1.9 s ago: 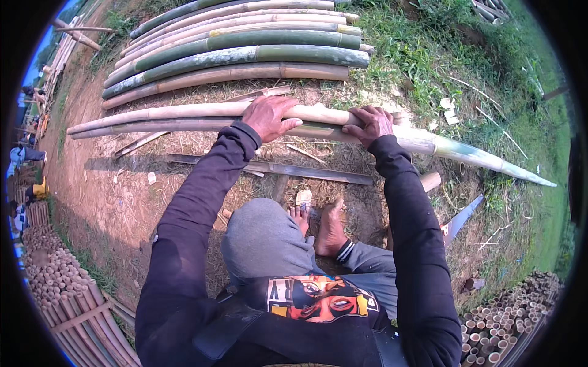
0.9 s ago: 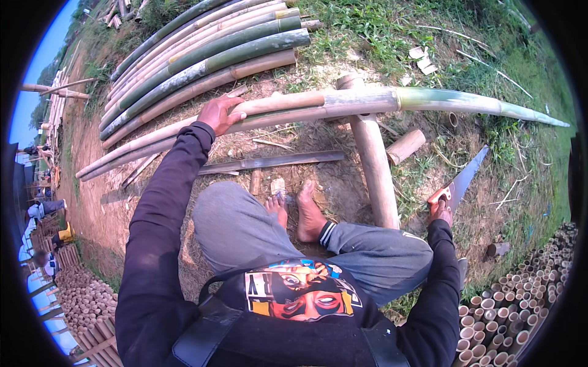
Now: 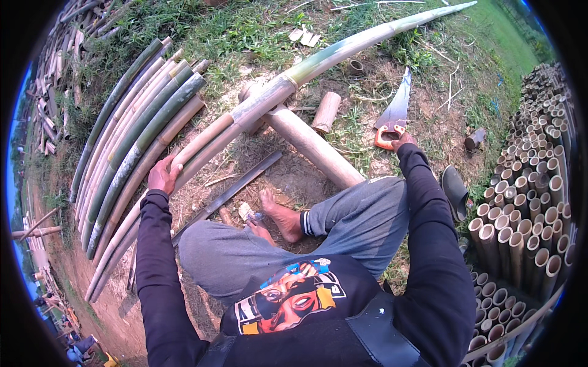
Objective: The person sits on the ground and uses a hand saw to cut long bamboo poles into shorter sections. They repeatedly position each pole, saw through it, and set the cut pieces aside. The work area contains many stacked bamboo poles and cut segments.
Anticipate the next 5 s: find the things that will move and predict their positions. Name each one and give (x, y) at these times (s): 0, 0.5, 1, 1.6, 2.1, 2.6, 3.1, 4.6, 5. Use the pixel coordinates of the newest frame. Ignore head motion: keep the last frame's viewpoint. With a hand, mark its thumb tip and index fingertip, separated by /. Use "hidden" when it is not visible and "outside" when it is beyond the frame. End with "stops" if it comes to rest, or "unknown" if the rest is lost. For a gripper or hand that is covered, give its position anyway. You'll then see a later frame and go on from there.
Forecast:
hand saw with orange handle: (395, 112) (396, 116) (417, 87) (250, 155) (246, 141) (243, 132) (242, 130) (271, 178) (233, 126)
thin tan split bamboo stick: (152, 188) (160, 185) (151, 196) (150, 196) (149, 192) (147, 196) (174, 235) (192, 245) (192, 245)
left hand: (180, 166)/(173, 156) (177, 174)/(170, 163) (182, 166)/(174, 155) (183, 164)/(175, 154) (183, 162)/(174, 151) (185, 164)/(175, 153) (220, 213)/(212, 197) (181, 189)/(167, 171) (181, 189)/(167, 171)
right hand: (392, 143)/(400, 139) (391, 144)/(400, 147) (399, 124)/(410, 114) (277, 182)/(285, 160) (276, 168)/(276, 147) (274, 161)/(274, 142) (271, 158)/(272, 140) (310, 208)/(315, 185) (265, 145)/(269, 131)

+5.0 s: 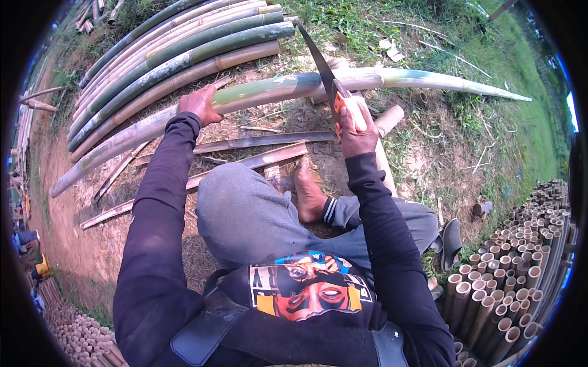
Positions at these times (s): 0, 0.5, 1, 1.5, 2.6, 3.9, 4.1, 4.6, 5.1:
hand saw with orange handle: (331, 83) (325, 71) (331, 85) (340, 118) (326, 71) (333, 89) (350, 141) (344, 127) (336, 97)
long thick bamboo pole: (349, 79) (349, 79) (347, 79) (345, 80) (313, 84) (348, 80) stops
right hand: (344, 117)/(350, 107) (339, 97)/(346, 89) (346, 114)/(351, 106) (352, 153)/(359, 141) (343, 79)/(353, 74) (350, 118)/(360, 107) (368, 195)/(381, 175) (360, 178)/(371, 160) (351, 136)/(362, 122)

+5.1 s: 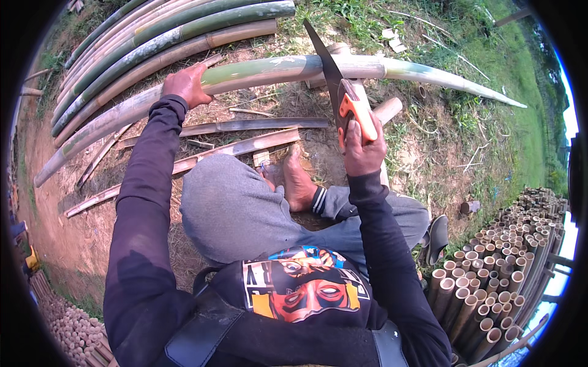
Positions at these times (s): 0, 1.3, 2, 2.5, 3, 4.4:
hand saw with orange handle: (337, 84) (348, 132) (343, 118) (345, 122) (344, 135) (327, 67)
right hand: (351, 128)/(363, 113) (360, 185)/(371, 166) (359, 163)/(368, 146) (361, 174)/(371, 155) (355, 181)/(368, 162) (331, 106)/(345, 93)

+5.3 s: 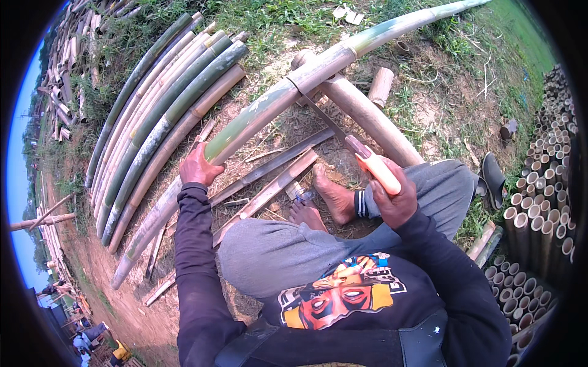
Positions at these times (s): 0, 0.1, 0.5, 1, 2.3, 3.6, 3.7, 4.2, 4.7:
hand saw with orange handle: (342, 135) (339, 134) (322, 115) (305, 97) (335, 138) stops
long thick bamboo pole: (317, 71) (316, 70) (317, 69) (317, 69) (366, 36) (366, 36) (366, 36) (372, 32) (365, 44)
green and tan bamboo section: hidden hidden hidden hidden (206, 176) (127, 141) (119, 128) (120, 79) (120, 79)
left hand: (221, 167)/(205, 145) (220, 167)/(205, 146) (225, 169)/(210, 147) (226, 169)/(212, 148) (226, 182)/(211, 162) (123, 145)/(126, 152) (150, 140)/(147, 145) (321, 92)/(296, 61) (253, 141)/(241, 107)
right hand: (365, 178)/(374, 153) (361, 173)/(370, 147) (348, 159)/(355, 134) (326, 131)/(333, 109) (354, 192)/(351, 160) (270, 50)/(272, 38) (295, 92)/(291, 74) (379, 187)/(379, 175) (372, 162)/(372, 157)

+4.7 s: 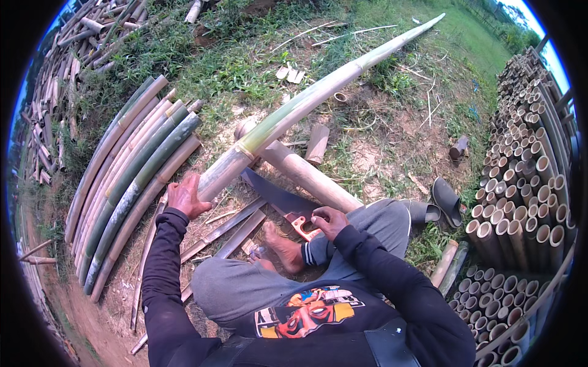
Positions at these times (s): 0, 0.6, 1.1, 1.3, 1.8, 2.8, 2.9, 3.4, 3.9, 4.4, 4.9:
hand saw with orange handle: (283, 200) (283, 200) (283, 200) (283, 200) (283, 200) (283, 200) (283, 200) (283, 198) (280, 200) (274, 195) (336, 198)
long thick bamboo pole: (294, 110) (239, 143) (208, 191) (204, 191) (191, 204) (224, 174) (224, 174) (236, 166) (251, 147) stops
thin tan split bamboo stick: (222, 254) (222, 254) (222, 254) (222, 254) (181, 302) (137, 261) (137, 260) (163, 219) (168, 214) (164, 219) (165, 218)
left hand: (208, 207)/(196, 178) (158, 296)/(149, 289) (134, 264)/(143, 256) (181, 262)/(179, 257) (216, 273)/(212, 264) (215, 193)/(197, 187) (214, 191)/(197, 186) (203, 190)/(190, 181) (199, 189)/(185, 181) stops
right hand: (313, 215)/(314, 210) (200, 175)/(193, 182) (271, 246)/(272, 236) (284, 239)/(287, 229) (266, 240)/(251, 219) (264, 143)/(251, 130) (264, 142)/(250, 129) (305, 228)/(304, 221) (303, 235)/(307, 231) (300, 227)/(304, 223) (376, 232)/(377, 216)

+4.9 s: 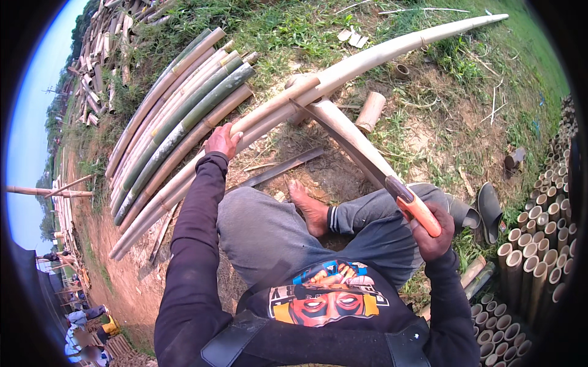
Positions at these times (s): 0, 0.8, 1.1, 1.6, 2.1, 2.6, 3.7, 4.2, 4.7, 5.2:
hand saw with orange handle: (375, 170) (347, 107) (338, 94) (343, 101) (371, 99) (377, 107) (308, 123) (292, 102) (306, 121) (326, 149)
long thick bamboo pole: (299, 101) (301, 102) (302, 102) (300, 102) (294, 99) (290, 100) (271, 114) stops
thin tan split bamboo stick: (200, 159) (202, 156) (202, 157) (201, 156) (223, 195) (216, 213) stops
left hand: (240, 134)/(230, 126) (239, 136)/(229, 125) (240, 136)/(228, 125) (240, 136)/(229, 125) (245, 196)/(236, 180) (256, 146)/(246, 117) (229, 165)/(220, 142) stops
right hand: (407, 219)/(412, 200) (370, 139)/(374, 127) (362, 123)/(365, 112) (364, 124)/(367, 115) (396, 135)/(398, 124) (395, 147)/(404, 133) (334, 160)/(342, 142) (313, 127)/(319, 115) (330, 152)/(337, 137) (349, 185)/(355, 166)

